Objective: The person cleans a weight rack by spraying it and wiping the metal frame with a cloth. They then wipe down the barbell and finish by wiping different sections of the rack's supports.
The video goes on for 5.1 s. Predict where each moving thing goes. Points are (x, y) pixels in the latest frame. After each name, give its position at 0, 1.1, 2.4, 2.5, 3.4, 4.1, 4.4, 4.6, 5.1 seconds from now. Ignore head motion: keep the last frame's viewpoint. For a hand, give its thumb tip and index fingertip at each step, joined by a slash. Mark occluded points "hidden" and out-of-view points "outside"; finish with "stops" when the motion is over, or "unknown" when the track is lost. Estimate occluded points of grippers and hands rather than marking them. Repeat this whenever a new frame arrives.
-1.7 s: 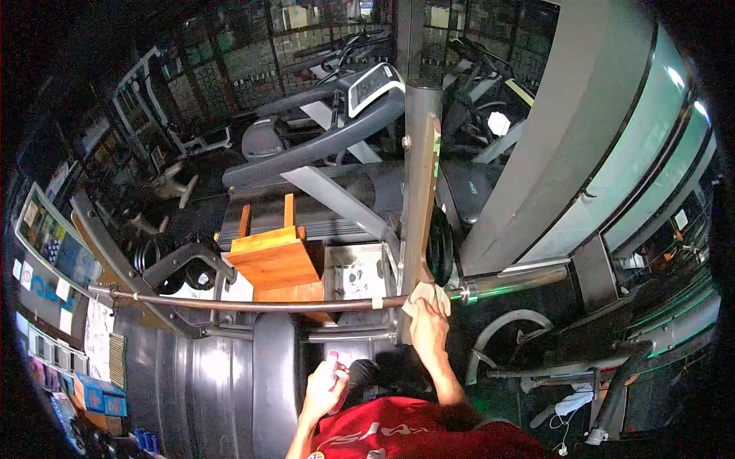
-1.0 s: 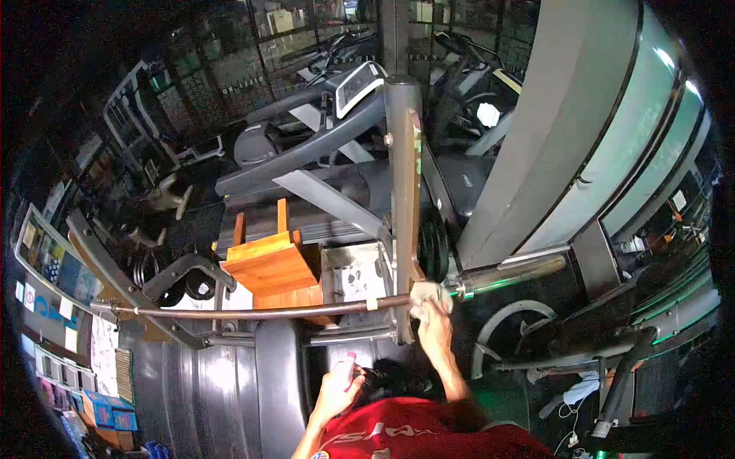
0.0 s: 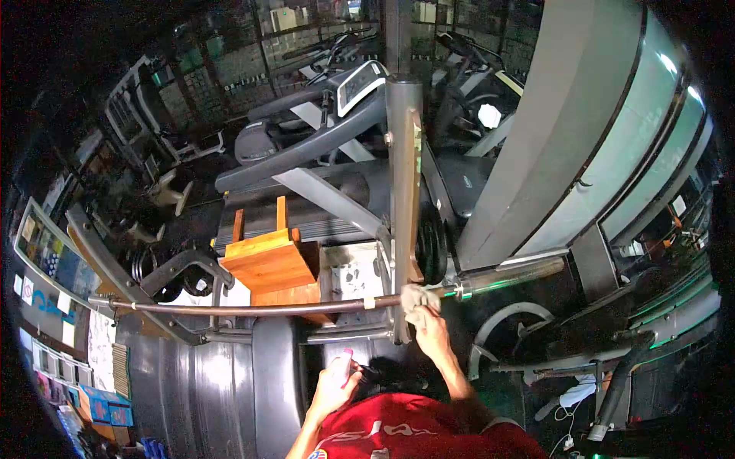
beige cloth: (419, 299) (434, 317) (439, 273) (443, 286) (446, 315) (425, 349) (416, 347) (413, 344) (417, 314)
spray bottle with pink top: (345, 366) (339, 368) (324, 377) (319, 377) (295, 322) (310, 289) (311, 285) (305, 282) (283, 272)
left hand: (359, 375)/(356, 364) (355, 375)/(351, 367) (341, 383)/(333, 372) (336, 383)/(328, 372) (308, 341)/(302, 301) (321, 304)/(317, 297) (321, 300)/(320, 293) (316, 296)/(316, 288) (299, 280)/(295, 273)
right hand: (421, 319)/(419, 310) (441, 322)/(442, 305) (433, 300)/(431, 285) (426, 299)/(421, 284) (471, 319)/(458, 296) (440, 360)/(436, 335) (430, 360)/(427, 331) (427, 356)/(425, 327) (411, 327)/(424, 309)

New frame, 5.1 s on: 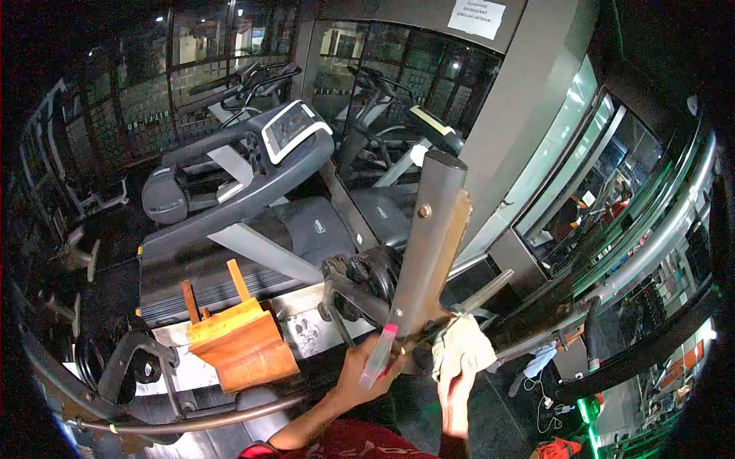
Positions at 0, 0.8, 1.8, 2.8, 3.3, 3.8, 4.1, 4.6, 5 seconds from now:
beige cloth: (463, 344) (447, 198) (430, 149) (394, 293) (364, 314) (426, 172) (438, 219) (431, 153) (431, 175)
spray bottle with pink top: (378, 356) (351, 366) (314, 380) (293, 400) (300, 393) (305, 384) (297, 384) (311, 381) (307, 384)
left hand: (403, 356)/(394, 352) (378, 372)/(371, 363) (338, 388)/(331, 379) (315, 403)/(308, 395) (325, 396)/(314, 387) (327, 390)/(320, 378) (320, 388)/(312, 376) (335, 390)/(329, 377) (330, 392)/(323, 377)
right hand: (466, 354)/(463, 339) (441, 224)/(442, 206) (442, 158)/(436, 144) (379, 299)/(386, 295) (368, 312)/(355, 306) (436, 192)/(427, 181) (442, 236)/(439, 223) (449, 180)/(436, 158) (424, 202)/(426, 191)

